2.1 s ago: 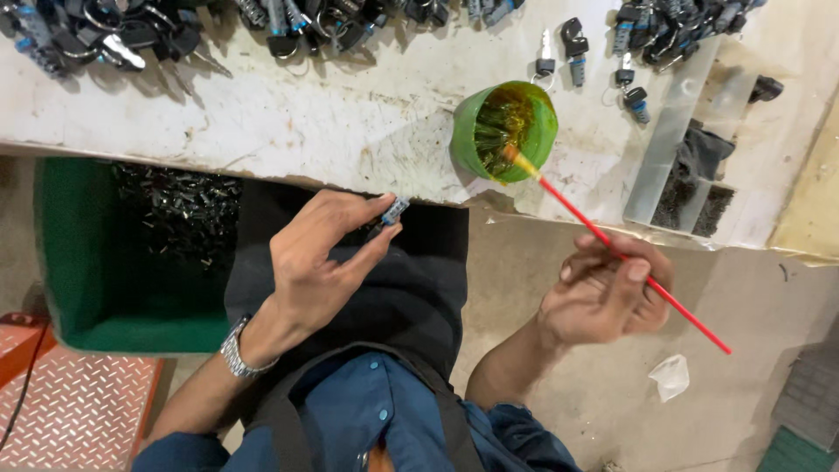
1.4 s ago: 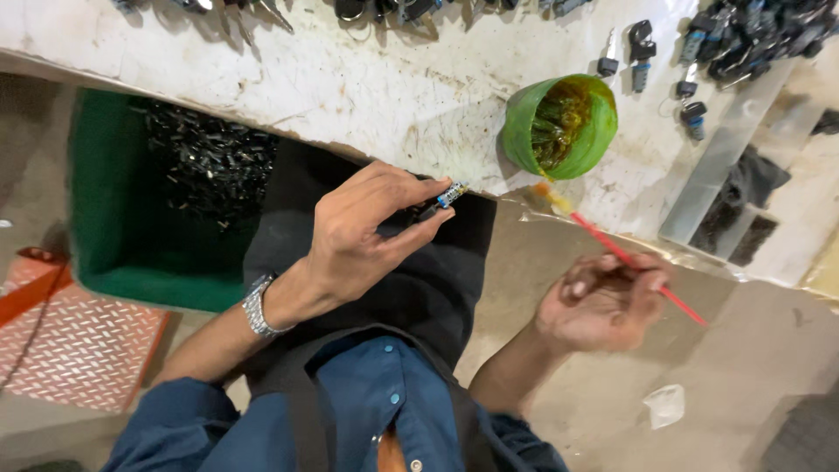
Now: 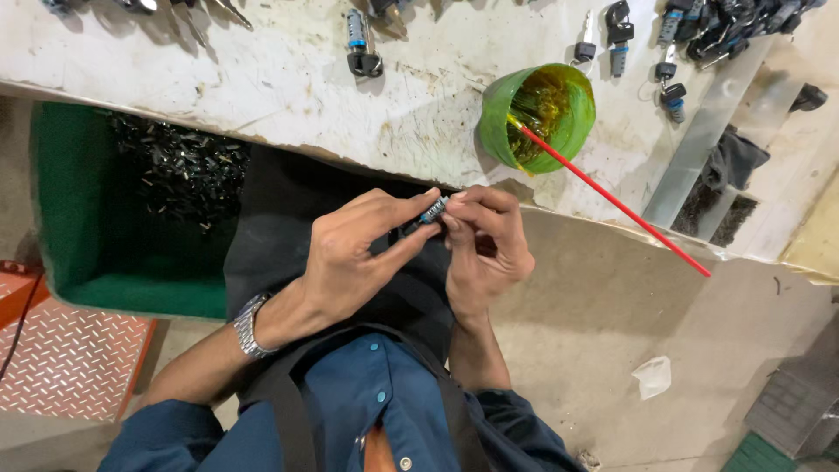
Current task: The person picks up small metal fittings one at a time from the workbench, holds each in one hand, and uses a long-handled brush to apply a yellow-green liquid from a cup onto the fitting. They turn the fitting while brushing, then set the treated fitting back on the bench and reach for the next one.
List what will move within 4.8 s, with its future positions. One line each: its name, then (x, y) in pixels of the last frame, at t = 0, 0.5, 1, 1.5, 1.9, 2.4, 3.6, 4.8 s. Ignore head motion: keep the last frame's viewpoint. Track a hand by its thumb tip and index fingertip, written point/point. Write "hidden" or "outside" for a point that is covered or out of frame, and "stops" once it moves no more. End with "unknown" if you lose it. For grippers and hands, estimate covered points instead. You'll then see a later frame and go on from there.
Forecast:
red long-handled brush: (610, 197) (610, 197) (624, 227) (580, 235) (587, 247) (614, 205) (608, 199) (608, 199)
metal lock cylinder with keys: (427, 215) (435, 218) (422, 192) (441, 201) (435, 200) (303, 174) hidden hidden
metal lock cylinder with keys: (359, 46) (359, 46) (359, 46) (359, 46) (359, 46) (359, 46) (316, 150) (435, 217)
left hand: (432, 230)/(430, 189) (430, 232)/(435, 197) (419, 208)/(423, 170) (436, 213)/(437, 180) (431, 213)/(430, 179) (319, 185)/(300, 156) (315, 149)/(321, 131) (428, 232)/(427, 203)
right hand: (450, 211)/(458, 207) (457, 209)/(479, 207) (625, 218)/(608, 201) (626, 256)/(598, 241) (613, 268)/(594, 250) (618, 212)/(614, 191) (362, 129)/(374, 64) (449, 213)/(465, 209)

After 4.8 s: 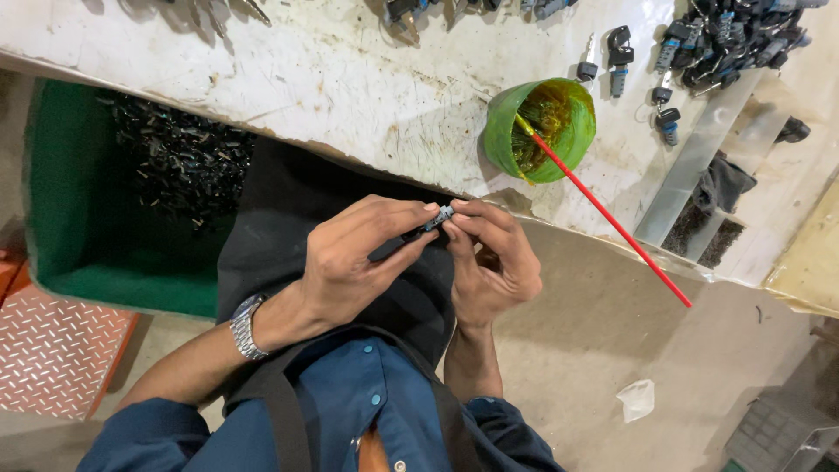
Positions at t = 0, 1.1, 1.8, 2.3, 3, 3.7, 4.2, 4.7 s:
red long-handled brush: (603, 211) (629, 265) (556, 241) (605, 208) stops
metal lock cylinder with keys: (435, 220) (428, 199) (437, 204) hidden hidden hidden hidden hidden
metal lock cylinder with keys: hidden hidden hidden hidden hidden (236, 26) (324, 139) (325, 147)
left hand: (428, 235)/(428, 206) (423, 213)/(423, 177) (429, 216)/(427, 183) (414, 72)/(423, 25) (279, 39)/(259, 15) (259, 31)/(234, 11) (312, 159)/(311, 114) (320, 167)/(316, 124)
right hand: (449, 218)/(465, 215) (674, 300)/(646, 270) (609, 265)/(581, 248) (565, 215)/(565, 200) (659, 233)/(691, 221) (698, 241)/(712, 226) (433, 195)/(425, 177) (458, 163)/(439, 124)

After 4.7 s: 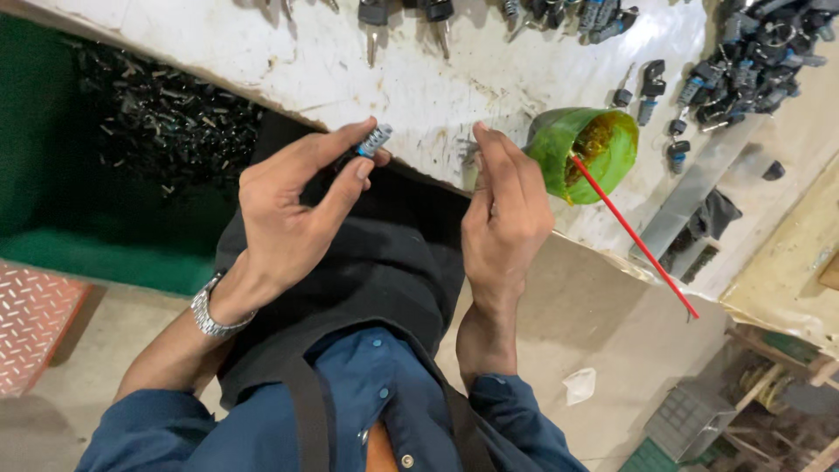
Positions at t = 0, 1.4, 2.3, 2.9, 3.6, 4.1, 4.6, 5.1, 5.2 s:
red long-handled brush: (633, 235) (633, 235) (639, 260) (591, 266) (631, 233) stops
metal lock cylinder with keys: (370, 144) (461, 222) (453, 204) (478, 212) (338, 117) hidden hidden hidden hidden
metal lock cylinder with keys: hidden hidden hidden hidden hidden (345, 69) (370, 114) (409, 165) (420, 181)
left hand: (360, 163)/(365, 120) (453, 237)/(465, 210) (446, 214)/(455, 189) (469, 226)/(477, 194) (361, 107)/(358, 79) (316, 105)/(302, 80) (382, 124)/(366, 95) (399, 168)/(416, 141) (413, 183)/(428, 152)
right hand: (491, 172)/(483, 133) (475, 220)/(490, 217) (642, 261)/(624, 241) (625, 286)/(598, 268) (571, 220)/(565, 213) (445, 201)/(477, 166) (475, 183)/(485, 180) (454, 204)/(472, 179) (474, 202)/(485, 191)

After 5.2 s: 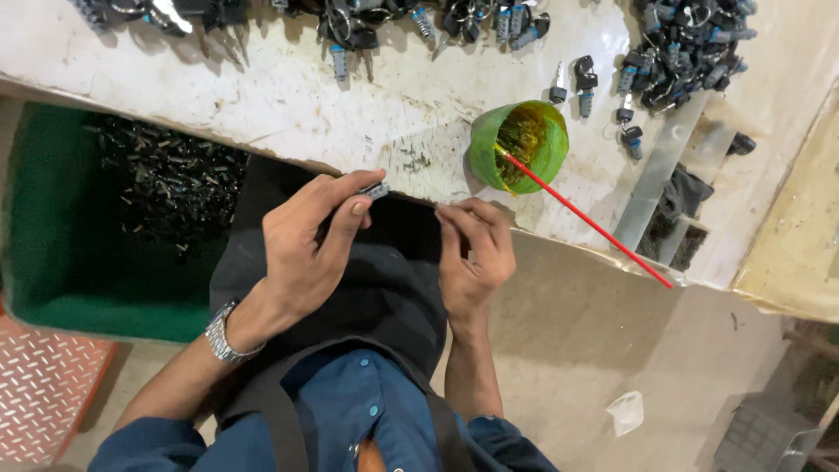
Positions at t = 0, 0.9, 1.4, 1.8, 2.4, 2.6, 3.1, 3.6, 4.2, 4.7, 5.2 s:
red long-handled brush: (585, 218) (585, 218) (585, 218) (585, 218) (585, 218) (609, 247) (572, 254) (543, 255) (588, 217) stops
metal lock cylinder with keys: (371, 193) (406, 221) (415, 231) (418, 233) (416, 234) (415, 225) (418, 212) (418, 211) hidden hidden hidden
metal lock cylinder with keys: (337, 54) (337, 54) (337, 54) (337, 54) (337, 54) (337, 54) (337, 54) (337, 54) (308, 70) (284, 85) (390, 191)
left hand: (365, 195)/(373, 165) (409, 237)/(402, 206) (416, 247)/(410, 218) (418, 246)/(415, 222) (416, 251)/(413, 217) (407, 239)/(414, 204) (416, 227)/(413, 196) (416, 227)/(413, 195) (358, 90)/(329, 49) (272, 107)/(253, 86) (382, 207)/(395, 174)
right hand: (438, 211)/(443, 198) (440, 192)/(440, 181) (437, 232)/(443, 225) (436, 230)/(445, 226) (557, 227)/(560, 205) (625, 255)/(602, 231) (620, 277)/(589, 256) (581, 273)/(558, 255) (519, 212)/(513, 204) (416, 211)/(419, 189) (438, 227)/(437, 215)

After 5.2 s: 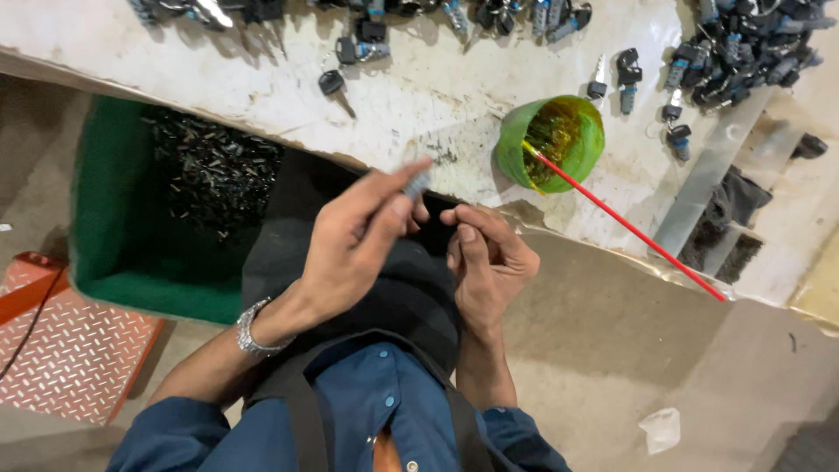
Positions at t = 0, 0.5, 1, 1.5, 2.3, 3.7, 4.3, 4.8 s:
red long-handled brush: (624, 222) (624, 222) (651, 252) (610, 256) (617, 223) stops
metal lock cylinder with keys: (414, 186) (445, 223) (440, 221) (448, 212) hidden hidden hidden hidden
metal lock cylinder with keys: (359, 52) (359, 52) (359, 52) (359, 52) (359, 52) (346, 92) (374, 233) (365, 202)
metal lock cylinder with keys: hidden hidden hidden hidden hidden hidden (415, 239) (399, 245)
left hand: (406, 202)/(421, 169) (436, 239)/(438, 212) (432, 234)/(433, 204) (445, 225)/(444, 195) (341, 151)/(325, 114) (333, 97)/(335, 77) (363, 211)/(374, 204) (341, 190)/(354, 176)
right hand: (464, 224)/(464, 212) (455, 230)/(469, 225) (660, 258)/(638, 237) (659, 287)/(622, 265) (564, 216)/(559, 203) (429, 199)/(446, 195) (405, 269)/(416, 250) (414, 251)/(423, 235)

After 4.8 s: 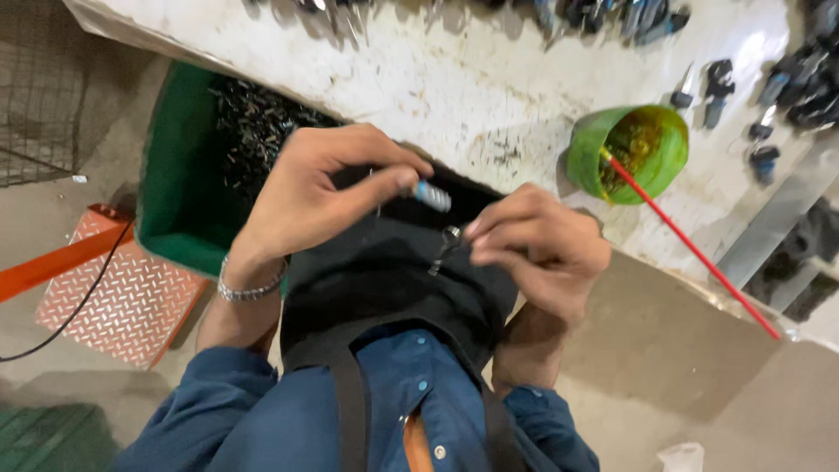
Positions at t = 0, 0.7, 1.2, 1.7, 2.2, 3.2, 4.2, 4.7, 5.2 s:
red long-handled brush: (691, 245) (691, 245) (691, 245) (731, 280) (703, 289) (687, 235) stops
metal lock cylinder with keys: (425, 193) (469, 206) (485, 219) (475, 213) (498, 210) hidden hidden hidden hidden
metal lock cylinder with keys: (459, 240) (452, 75) (452, 75) (452, 75) (452, 75) (452, 75) (459, 185) (494, 218) (505, 223)
left hand: (405, 179)/(419, 166) (465, 222)/(466, 184) (475, 234)/(482, 208) (472, 226)/(478, 195) (495, 223)/(502, 192) (400, 158)/(431, 140) (460, 199)/(461, 166) (487, 231)/(490, 202) (491, 239)/(500, 216)
right hand: (469, 247)/(482, 232) (495, 204)/(506, 195) (514, 212)/(529, 212) (760, 308)/(727, 276) (746, 337)/(714, 305) (620, 230)/(630, 219) (510, 179)/(520, 179) (520, 228)/(528, 218) (511, 232)/(526, 227)

